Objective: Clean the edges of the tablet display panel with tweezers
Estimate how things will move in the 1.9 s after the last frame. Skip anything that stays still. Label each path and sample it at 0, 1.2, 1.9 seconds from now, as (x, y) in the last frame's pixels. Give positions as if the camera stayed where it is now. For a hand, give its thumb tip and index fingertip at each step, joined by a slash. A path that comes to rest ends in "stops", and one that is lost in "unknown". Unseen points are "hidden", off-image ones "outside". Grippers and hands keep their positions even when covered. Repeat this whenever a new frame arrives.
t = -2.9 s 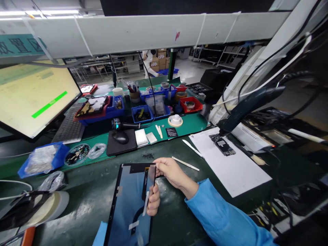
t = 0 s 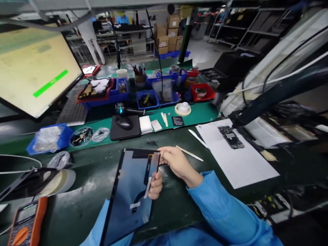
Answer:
tablet display panel: (132, 193) (116, 182) (113, 180)
left hand: (158, 173)/(156, 178) (142, 163)/(149, 170) (139, 159)/(145, 170)
right hand: (158, 153)/(154, 153) (163, 151)/(165, 152) (162, 173)/(159, 167)

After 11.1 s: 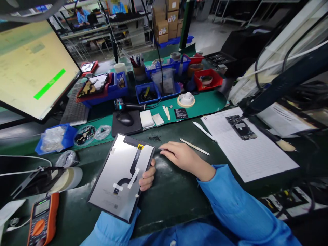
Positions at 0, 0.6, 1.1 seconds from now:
left hand: (146, 161)/(154, 164) (150, 163)/(153, 167) (154, 165)/(147, 173)

